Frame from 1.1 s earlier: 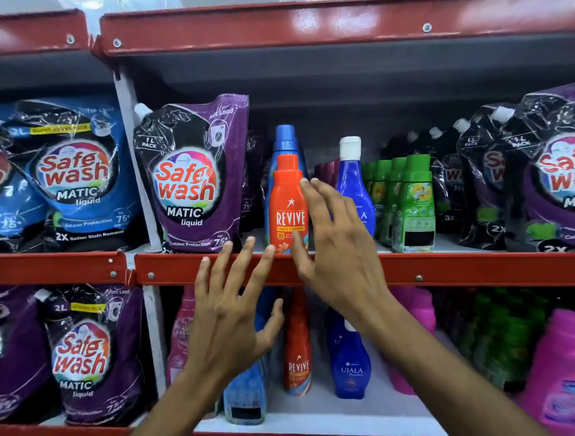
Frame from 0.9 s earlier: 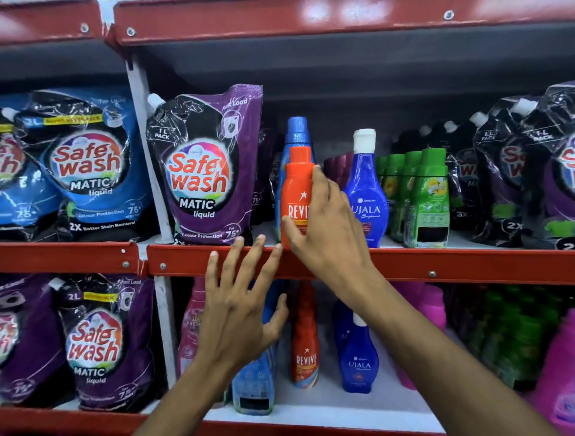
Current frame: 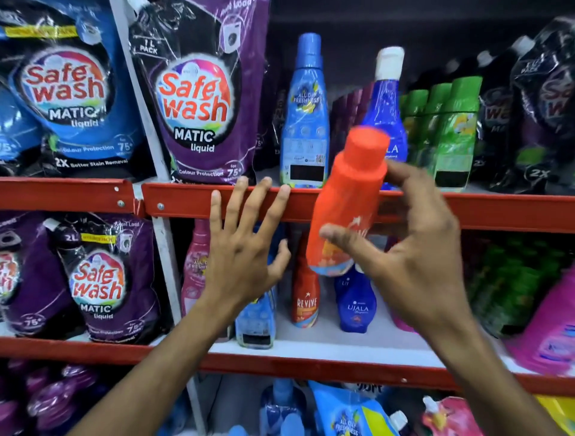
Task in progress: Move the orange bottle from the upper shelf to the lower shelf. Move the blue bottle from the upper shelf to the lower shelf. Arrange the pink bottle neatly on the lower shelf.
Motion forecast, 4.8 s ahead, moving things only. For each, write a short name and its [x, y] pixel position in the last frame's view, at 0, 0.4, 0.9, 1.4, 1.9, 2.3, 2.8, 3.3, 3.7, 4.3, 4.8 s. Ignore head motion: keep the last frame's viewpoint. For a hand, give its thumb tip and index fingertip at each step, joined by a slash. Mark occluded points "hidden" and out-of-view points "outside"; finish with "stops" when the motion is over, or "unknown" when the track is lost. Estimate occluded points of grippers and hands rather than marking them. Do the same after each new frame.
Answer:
orange Revive bottle: [346, 205] [315, 303] [306, 311] [314, 311] stops
dark blue Ujala bottle: [385, 121] [385, 121] [385, 121] [385, 121] [385, 121] [393, 115] [432, 202] [375, 299] [362, 310] stops
left hand: [281, 240]/[279, 184] [278, 243]/[278, 184] [280, 244]/[277, 185] [296, 242]/[284, 181] [321, 238]/[320, 174] [320, 244]/[324, 178] [320, 240]/[322, 180] [320, 239]/[321, 179] [319, 240]/[320, 177] [352, 271]/[345, 210] [423, 405]/[423, 351]
right hand: [325, 225]/[368, 165] [303, 317]/[323, 280] [295, 322]/[314, 285] [366, 222]/[376, 177] [340, 153]/[400, 85] [354, 145]/[430, 69] [381, 230]/[476, 161] [345, 317]/[389, 276] [339, 329]/[377, 292] [352, 331]/[389, 294] [500, 339]/[565, 328]

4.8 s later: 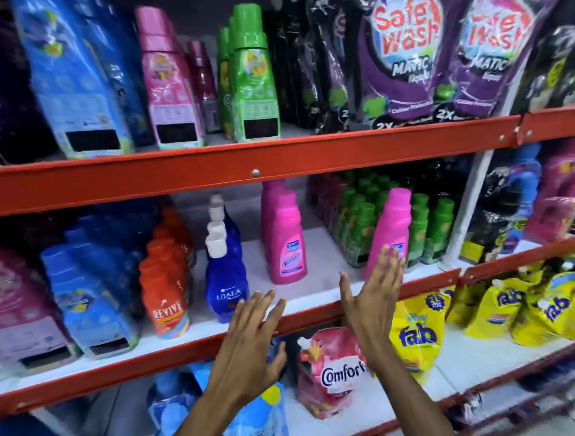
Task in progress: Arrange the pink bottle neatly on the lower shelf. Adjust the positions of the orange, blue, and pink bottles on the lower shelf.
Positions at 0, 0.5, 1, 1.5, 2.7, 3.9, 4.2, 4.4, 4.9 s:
pink Vanish bottle: [391, 234] [391, 233] [321, 241] [296, 253] stops
left hand: [283, 351]/[283, 302] [277, 362]/[275, 316] [261, 368]/[264, 318] [262, 366]/[265, 316] [161, 330]/[155, 315] [211, 313]/[209, 297] [209, 309]/[206, 297] [210, 310]/[208, 297] [241, 316]/[245, 303]
right hand: [345, 272]/[387, 248] [367, 267]/[409, 250] [296, 277]/[337, 254] [275, 288]/[315, 264] [184, 324]/[170, 309] [247, 301]/[243, 279] [246, 299]/[243, 280] [248, 299]/[244, 281] [304, 299]/[300, 289]

